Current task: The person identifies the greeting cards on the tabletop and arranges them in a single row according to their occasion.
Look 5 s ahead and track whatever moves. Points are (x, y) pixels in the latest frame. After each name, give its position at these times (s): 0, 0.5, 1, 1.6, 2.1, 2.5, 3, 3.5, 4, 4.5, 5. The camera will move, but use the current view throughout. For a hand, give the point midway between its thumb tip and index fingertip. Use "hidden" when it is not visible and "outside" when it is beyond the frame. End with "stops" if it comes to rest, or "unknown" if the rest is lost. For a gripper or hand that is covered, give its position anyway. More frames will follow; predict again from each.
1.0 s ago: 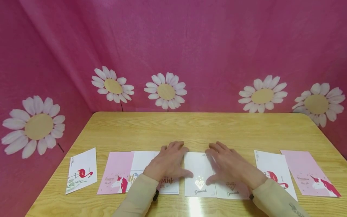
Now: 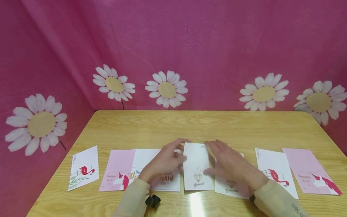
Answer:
white diamond greeting card: (197, 166) (189, 155) (179, 149) (162, 140) (146, 134) (133, 132) (121, 130) (116, 128) stops
left hand: (191, 147) (180, 136) (169, 132) (154, 132) (139, 128) (129, 127) (118, 126) (114, 126) stops
right hand: (205, 154) (200, 142) (190, 136) (176, 129) (158, 133) (145, 132) (131, 139) (125, 140) (125, 139) (125, 139) (129, 138)

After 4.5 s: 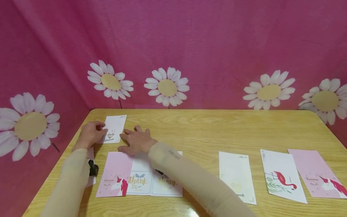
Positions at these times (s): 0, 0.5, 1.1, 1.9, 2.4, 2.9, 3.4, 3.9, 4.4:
white diamond greeting card: (236, 175) (236, 175) (236, 175) (236, 175) (236, 175) (236, 175) (236, 175) (245, 181) (247, 181)
left hand: (112, 127) (111, 125) (124, 118) (155, 131) (182, 143) (210, 152) (224, 158) (223, 161) (227, 156)
right hand: (123, 140) (127, 139) (157, 127) (197, 132) (219, 142) (237, 153) (239, 163) stops

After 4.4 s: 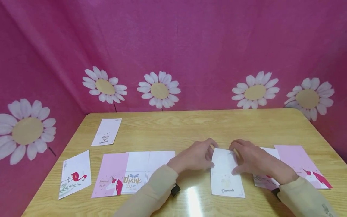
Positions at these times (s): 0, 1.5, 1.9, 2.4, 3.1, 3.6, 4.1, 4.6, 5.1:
white diamond greeting card: (227, 172) (203, 149) (197, 141) (190, 139) (179, 134) (169, 133) (159, 132) (149, 131) (140, 131)
left hand: (216, 154) (192, 132) (188, 134) (181, 130) (171, 128) (163, 126) (153, 126) (143, 125) (132, 125)
right hand: (229, 159) (212, 133) (209, 128) (203, 127) (193, 125) (184, 124) (174, 124) (164, 123) (155, 123)

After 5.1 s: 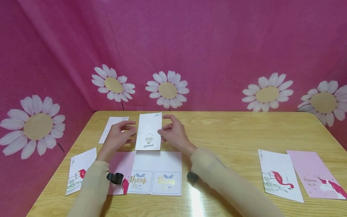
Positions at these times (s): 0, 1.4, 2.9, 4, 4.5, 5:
white diamond greeting card: (149, 131) (134, 128) stops
left hand: (140, 124) (127, 132) (127, 133) (123, 129) (139, 146) (151, 162)
right hand: (163, 123) (146, 125) (147, 129) (154, 127) (156, 142) (166, 157)

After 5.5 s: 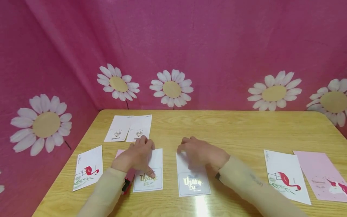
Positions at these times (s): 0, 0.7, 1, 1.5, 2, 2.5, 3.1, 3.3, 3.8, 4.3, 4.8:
white and blue Thank You card: (150, 169) (154, 165) (156, 163) (160, 153) (166, 142) (167, 134) (170, 129) (169, 127) (165, 125) stops
left hand: (158, 160) (163, 156) (165, 154) (159, 137) (159, 129) (160, 128) (162, 124) (162, 123) (160, 121) (160, 122) (160, 124)
right hand: (187, 157) (169, 147) (171, 145) (175, 135) (175, 132) (180, 125) (182, 121) (181, 119) (178, 119) (176, 119) (176, 121)

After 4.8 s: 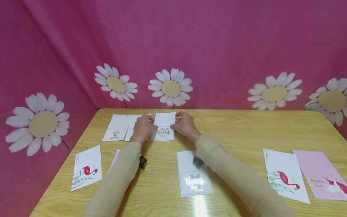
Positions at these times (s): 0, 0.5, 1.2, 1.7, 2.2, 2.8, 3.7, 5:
left hand: (159, 123) (158, 124) (159, 123) (159, 122) (170, 129) (180, 153) (183, 160) (187, 152)
right hand: (175, 121) (175, 121) (175, 126) (175, 123) (184, 129) (192, 143) (198, 160) (199, 158)

